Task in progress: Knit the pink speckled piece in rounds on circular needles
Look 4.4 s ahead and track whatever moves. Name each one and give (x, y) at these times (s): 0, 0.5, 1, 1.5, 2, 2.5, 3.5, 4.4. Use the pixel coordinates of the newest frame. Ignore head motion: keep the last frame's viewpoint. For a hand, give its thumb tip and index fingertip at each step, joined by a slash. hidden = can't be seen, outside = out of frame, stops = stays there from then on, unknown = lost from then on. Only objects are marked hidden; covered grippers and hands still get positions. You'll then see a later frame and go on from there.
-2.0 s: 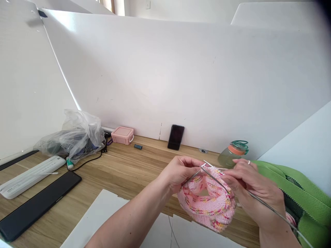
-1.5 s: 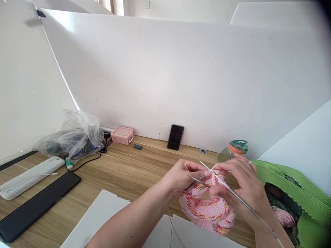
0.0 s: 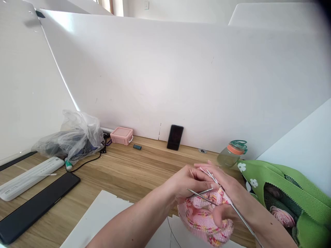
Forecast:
pink speckled knitting on circular needles: (206, 216) (204, 195) (209, 203) (206, 211) (206, 199) (206, 197) (210, 203) (204, 190)
left hand: (222, 187)/(217, 186) (209, 166)/(203, 167) (213, 176)/(207, 171) (219, 177)/(213, 179) (208, 165)/(203, 167) (207, 164)/(202, 168) (215, 181)/(208, 173) (207, 164)/(203, 168)
right hand: (207, 205)/(202, 166) (228, 178)/(219, 178) (232, 179)/(231, 188) (209, 197)/(207, 166) (228, 181)/(214, 174) (228, 180)/(216, 175) (233, 182)/(222, 182) (226, 180)/(216, 177)

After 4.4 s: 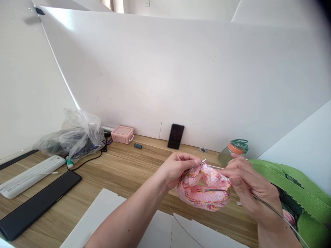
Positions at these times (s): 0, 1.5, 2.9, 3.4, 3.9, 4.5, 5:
pink speckled knitting on circular needles: (204, 188) (202, 207) (204, 202) (205, 185) (194, 188) (194, 183) (184, 197)
left hand: (207, 163)/(203, 166) (220, 182)/(218, 181) (218, 172)/(208, 173) (205, 165)/(198, 164) (195, 155)/(192, 164) (199, 166)/(197, 161) (190, 167)/(189, 159)
right hand: (226, 178)/(216, 175) (200, 193)/(205, 162) (220, 183)/(222, 185) unknown

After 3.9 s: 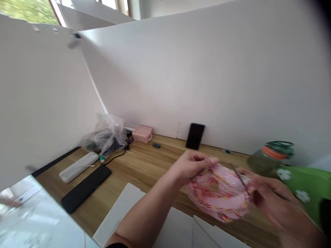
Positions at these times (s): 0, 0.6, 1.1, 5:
pink speckled knitting on circular needles: (219, 193) (218, 188) (205, 200) (216, 182)
left hand: (222, 160)/(217, 169) (227, 173)/(224, 166) (215, 171)/(213, 162) unknown
right hand: (253, 181)/(245, 196) (253, 179)/(236, 186) (227, 182)/(222, 181) unknown

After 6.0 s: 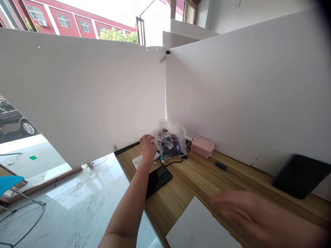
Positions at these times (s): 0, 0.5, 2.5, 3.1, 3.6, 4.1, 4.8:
left hand: (150, 143)/(154, 138) (159, 147)/(155, 143) (150, 149)/(140, 140) (147, 151)/(149, 143) (152, 152)/(150, 142) (153, 151)/(152, 142) (164, 150)/(159, 140)

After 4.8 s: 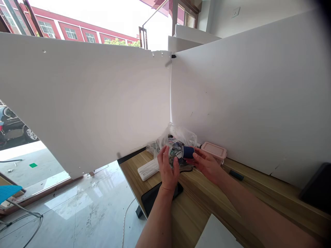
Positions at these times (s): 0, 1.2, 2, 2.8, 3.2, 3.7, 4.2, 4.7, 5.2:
blue thread spool: (189, 152) (203, 169) (206, 171) (206, 170) (207, 172) (207, 170) (206, 169) (206, 170) (208, 172)
left hand: (174, 159)/(169, 147) (204, 176)/(197, 163) (212, 182)/(202, 166) (210, 181)/(203, 167) (210, 182)/(204, 168) (207, 178)/(203, 166) (206, 178)/(202, 165) (207, 178)/(201, 166) (209, 181)/(203, 167)
right hand: (194, 153)/(188, 148) (220, 173)/(214, 166) (217, 176)/(214, 178) (217, 175)/(215, 176) (219, 176)/(219, 181) (224, 175)/(224, 180) (232, 174)/(232, 179) (234, 171)/(232, 172) (224, 173)/(223, 178)

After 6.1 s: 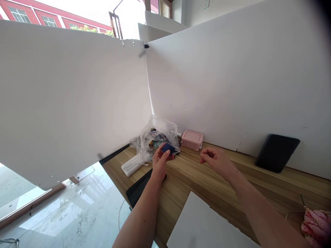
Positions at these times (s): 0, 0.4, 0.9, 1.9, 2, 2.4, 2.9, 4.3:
blue thread spool: (168, 149) (167, 149) (171, 151) (172, 151) (172, 151) (170, 149) (173, 150) (181, 157)
purple-handled thread snips: hidden hidden hidden (203, 166) (202, 169) (198, 184) (197, 186) (198, 187)
left hand: (170, 150)/(167, 144) (169, 149)/(165, 144) (173, 153)/(170, 145) (171, 150)/(172, 147) (171, 150)/(173, 148) (167, 148)/(174, 148) (168, 148)/(176, 149) (176, 154)/(185, 156)
right hand: (201, 154)/(201, 159) (186, 153)/(186, 149) (179, 152)/(180, 148) (201, 164)/(198, 165) unknown

